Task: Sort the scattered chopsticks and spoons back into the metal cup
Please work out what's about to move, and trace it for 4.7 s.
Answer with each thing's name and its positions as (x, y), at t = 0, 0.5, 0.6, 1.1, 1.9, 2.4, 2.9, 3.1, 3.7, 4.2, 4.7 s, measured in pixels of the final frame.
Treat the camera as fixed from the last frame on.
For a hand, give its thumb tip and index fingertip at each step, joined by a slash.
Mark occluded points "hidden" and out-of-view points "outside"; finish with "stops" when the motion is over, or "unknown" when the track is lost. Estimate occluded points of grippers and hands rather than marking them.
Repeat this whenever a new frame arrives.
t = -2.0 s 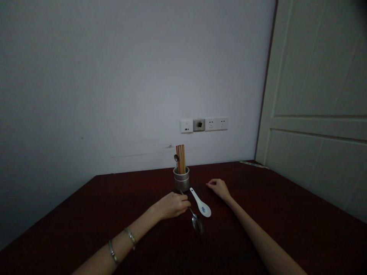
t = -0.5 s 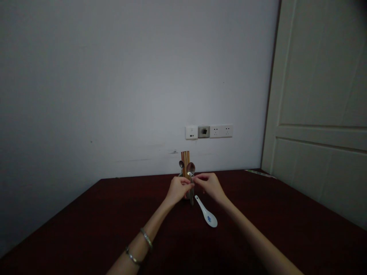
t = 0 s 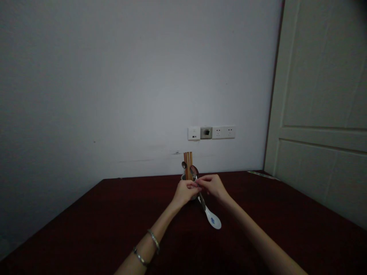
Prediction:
large metal spoon: (198, 187) (193, 162) (193, 161) (191, 167) (188, 175) stops
left hand: (201, 189)/(198, 191) (182, 173)/(181, 172) (180, 172)/(178, 171) (191, 177)/(184, 171) (190, 180)/(189, 174) (191, 180)/(189, 174) (190, 178)/(187, 172) (189, 177)/(186, 171) (185, 174)/(181, 170) (198, 180)/(197, 187) (202, 201)/(200, 208)
right hand: (196, 181)/(196, 183) (194, 158)/(194, 160) (193, 156)/(193, 158) (189, 165)/(190, 168) (187, 174)/(188, 175) (187, 176)/(190, 173) (191, 175)/(193, 175) (197, 174)/(199, 178) (212, 189)/(213, 193) (214, 189)/(216, 193) (218, 188)/(219, 192)

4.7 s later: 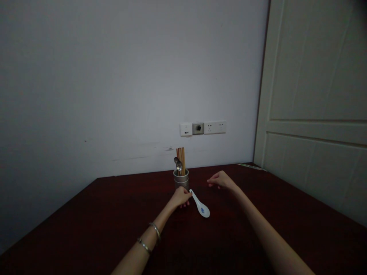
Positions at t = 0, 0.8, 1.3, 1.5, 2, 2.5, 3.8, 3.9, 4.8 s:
white ceramic spoon: (200, 205) (199, 195) (187, 177) (186, 176) (189, 164) (185, 162) (183, 173) stops
left hand: (193, 194)/(191, 200) (193, 176)/(191, 184) (176, 164)/(176, 169) (175, 163)/(176, 168) (181, 171)/(180, 176) (186, 176)/(185, 180) (157, 181)/(158, 184) stops
right hand: (207, 180)/(209, 184) (207, 179)/(208, 183) (197, 181)/(199, 188) (194, 180)/(196, 185) (196, 157)/(197, 162) (184, 152)/(185, 153) (182, 168)/(184, 170) stops

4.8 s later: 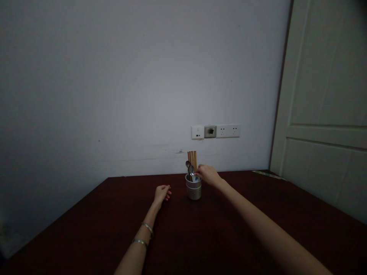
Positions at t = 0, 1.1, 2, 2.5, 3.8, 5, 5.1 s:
large metal spoon: (192, 174) (192, 174) (192, 174) (192, 174) (193, 174) (153, 176) (143, 179)
white ceramic spoon: (196, 179) (195, 178) (195, 178) (195, 178) (195, 178) (159, 179) (148, 181)
small metal spoon: (188, 165) (188, 165) (188, 165) (188, 165) (188, 165) (151, 166) (141, 168)
metal cup with chopsticks: (194, 188) (194, 188) (194, 188) (194, 188) (196, 188) (156, 192) (145, 195)
left hand: (169, 185)/(170, 189) (169, 186)/(171, 190) (176, 193)/(174, 189) (176, 194)/(175, 190) (199, 184)/(190, 175) (161, 185)/(154, 179) (151, 188)/(144, 181)
right hand: (196, 174)/(198, 175) (200, 169)/(201, 170) (224, 198)/(223, 193) stops

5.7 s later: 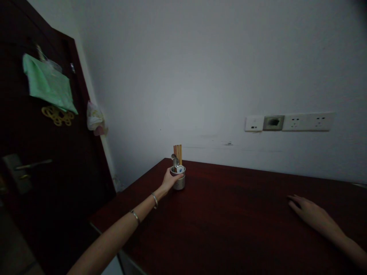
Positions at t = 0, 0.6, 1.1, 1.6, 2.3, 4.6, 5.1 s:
white ceramic spoon: (180, 170) (179, 171) (179, 172) (179, 171) (179, 171) (180, 161) (196, 159)
left hand: (182, 175)/(176, 168) (181, 176)/(175, 170) (182, 177)/(172, 167) (159, 162)/(159, 162) (162, 169)/(165, 170) unknown

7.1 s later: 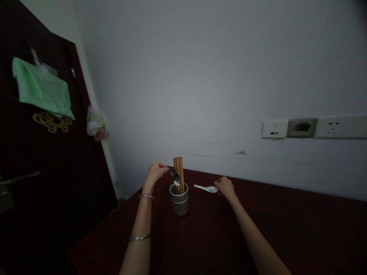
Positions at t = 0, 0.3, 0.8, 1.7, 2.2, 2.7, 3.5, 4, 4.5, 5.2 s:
large metal spoon: (177, 185) (177, 185) (177, 184) (182, 164) (188, 174) (200, 210) (199, 217) (202, 221) (208, 236) (208, 236)
small metal spoon: (173, 174) (173, 174) (173, 174) (173, 174) (173, 174) (173, 174) (174, 179) (174, 179) (175, 179) (163, 158)
left hand: (168, 169)/(167, 171) (173, 177)/(171, 180) (174, 179)/(173, 181) (172, 151)/(172, 153) (180, 154)/(180, 157) (179, 161)/(180, 161) (176, 182)/(173, 183) (176, 181)/(174, 184) (176, 182)/(174, 184) (164, 155)/(165, 157)
right hand: (216, 183)/(216, 184) (214, 176)/(213, 179) (209, 175)/(208, 178) (192, 161)/(189, 162) (193, 176)/(193, 174) (200, 211)/(201, 209) (203, 222)/(203, 223) (204, 218)/(206, 217) (179, 205)/(183, 183) (178, 207)/(181, 188)

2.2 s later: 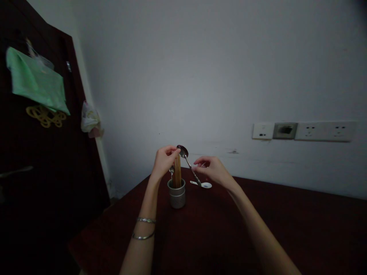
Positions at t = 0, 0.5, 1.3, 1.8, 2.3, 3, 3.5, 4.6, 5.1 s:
large metal spoon: (190, 165) (198, 199) (196, 205) (199, 208) (205, 217) stops
small metal spoon: (172, 176) (172, 176) (172, 174) (173, 174) (173, 174) (164, 154) (154, 170) (160, 187) (163, 186)
left hand: (180, 150)/(180, 153) (178, 157)/(178, 157) (174, 177)/(171, 178) (174, 176)/(172, 179) (174, 177)/(172, 179) (165, 151)/(165, 153) (161, 167)/(159, 170) (160, 187)/(160, 189) (163, 182)/(165, 182)
right hand: (192, 169)/(192, 167) (196, 201)/(197, 200) (198, 213)/(199, 214) (199, 209)/(201, 208) (177, 197)/(181, 178) (176, 199)/(179, 183) stops

